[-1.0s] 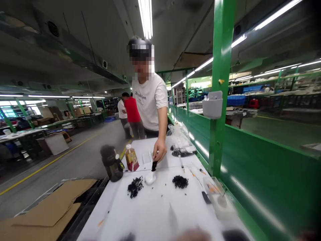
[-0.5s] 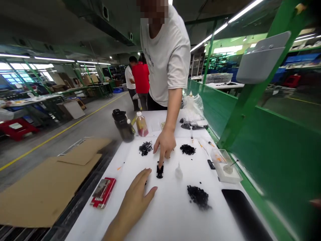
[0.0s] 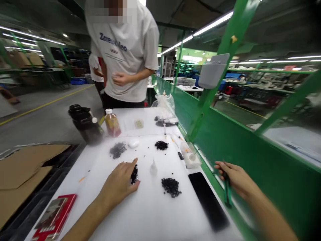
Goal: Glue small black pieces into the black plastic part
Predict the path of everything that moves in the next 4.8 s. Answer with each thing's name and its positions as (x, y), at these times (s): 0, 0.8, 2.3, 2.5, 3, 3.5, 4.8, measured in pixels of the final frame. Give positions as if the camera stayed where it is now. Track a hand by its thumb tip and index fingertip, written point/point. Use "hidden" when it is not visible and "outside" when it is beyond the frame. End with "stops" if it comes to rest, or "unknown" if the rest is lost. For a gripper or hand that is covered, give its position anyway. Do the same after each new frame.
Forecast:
black plastic chassis part: (134, 175) (142, 209) (146, 211) (147, 211) (147, 210) (148, 211) (152, 210)
small black piece: hidden hidden (158, 218) (158, 218) (156, 216) (156, 219) (146, 219)
left hand: (138, 179)/(139, 159) (137, 218)/(140, 192) (133, 211)/(138, 197) (133, 211)/(138, 198) (132, 213)/(138, 200) (130, 214)/(139, 202) (129, 217)/(141, 206)

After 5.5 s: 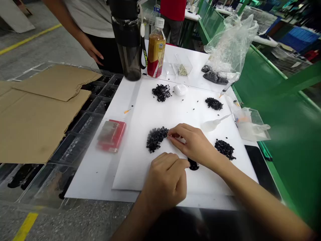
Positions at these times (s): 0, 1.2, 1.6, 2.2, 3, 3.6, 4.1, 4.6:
black plastic chassis part: (193, 163) (192, 155) (192, 154) (193, 155) (193, 155) (195, 155) (193, 158) (191, 156)
white glue bottle: (210, 125) (210, 125) (210, 125) (210, 125) (210, 125) (210, 125) (247, 159) (235, 161)
small black piece: (168, 137) (193, 167) hidden hidden hidden hidden hidden hidden
left hand: (177, 166)/(190, 171) (181, 160)/(195, 154) (180, 161)/(194, 155) (180, 161)/(195, 156) (184, 160)/(195, 156) (182, 160)/(208, 152) (187, 168)/(194, 156) (185, 161)/(192, 157)
right hand: (171, 137)/(168, 137) (199, 173)/(193, 165) (201, 174)/(191, 165) (201, 180)/(194, 168) (207, 180)/(200, 166) (219, 148)/(228, 137) (258, 145)/(250, 154) (229, 144)/(232, 162)

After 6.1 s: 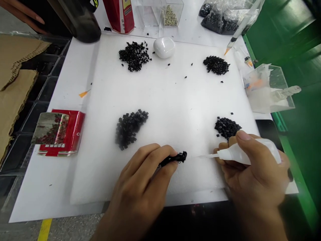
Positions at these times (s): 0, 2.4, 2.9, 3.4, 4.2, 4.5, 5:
black plastic chassis part: (174, 159) hidden hidden (178, 154) (177, 156) (172, 159) (173, 159)
white glue bottle: (248, 153) (227, 103) stops
thin metal needle tool: hidden hidden (302, 88) (229, 142) (216, 152) (209, 158) (209, 158)
right hand: (235, 135)/(239, 148) (294, 84)/(284, 81) (311, 78)/(299, 72) (266, 144)/(270, 134) (237, 146)/(275, 137) (223, 145)/(262, 135) (219, 144)/(258, 134)

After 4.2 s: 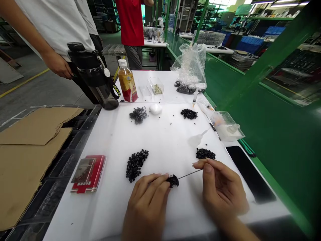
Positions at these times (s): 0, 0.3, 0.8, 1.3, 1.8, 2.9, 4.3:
black plastic chassis part: (171, 181) (168, 185) (168, 185) (171, 183) (170, 182) (184, 181) (194, 180)
thin metal needle tool: (191, 173) (188, 179) (187, 178) (197, 169) (265, 133) (236, 125) hidden
left hand: (164, 188)/(172, 183) (164, 191)/(174, 192) (166, 191)/(175, 192) (164, 191)/(174, 185) (163, 198)/(179, 185) (176, 177)/(186, 181) (186, 176)/(193, 170)
right hand: (203, 168)/(210, 160) (198, 169)/(205, 159) (195, 169)/(201, 159) (213, 162)/(219, 156) (299, 126)/(302, 121) (246, 121)/(246, 114) unknown

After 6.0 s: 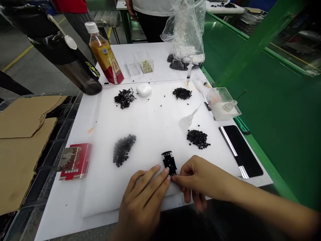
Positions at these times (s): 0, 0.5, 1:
right hand: (164, 177)/(185, 191) (171, 177)/(183, 191) (173, 182)/(182, 193)

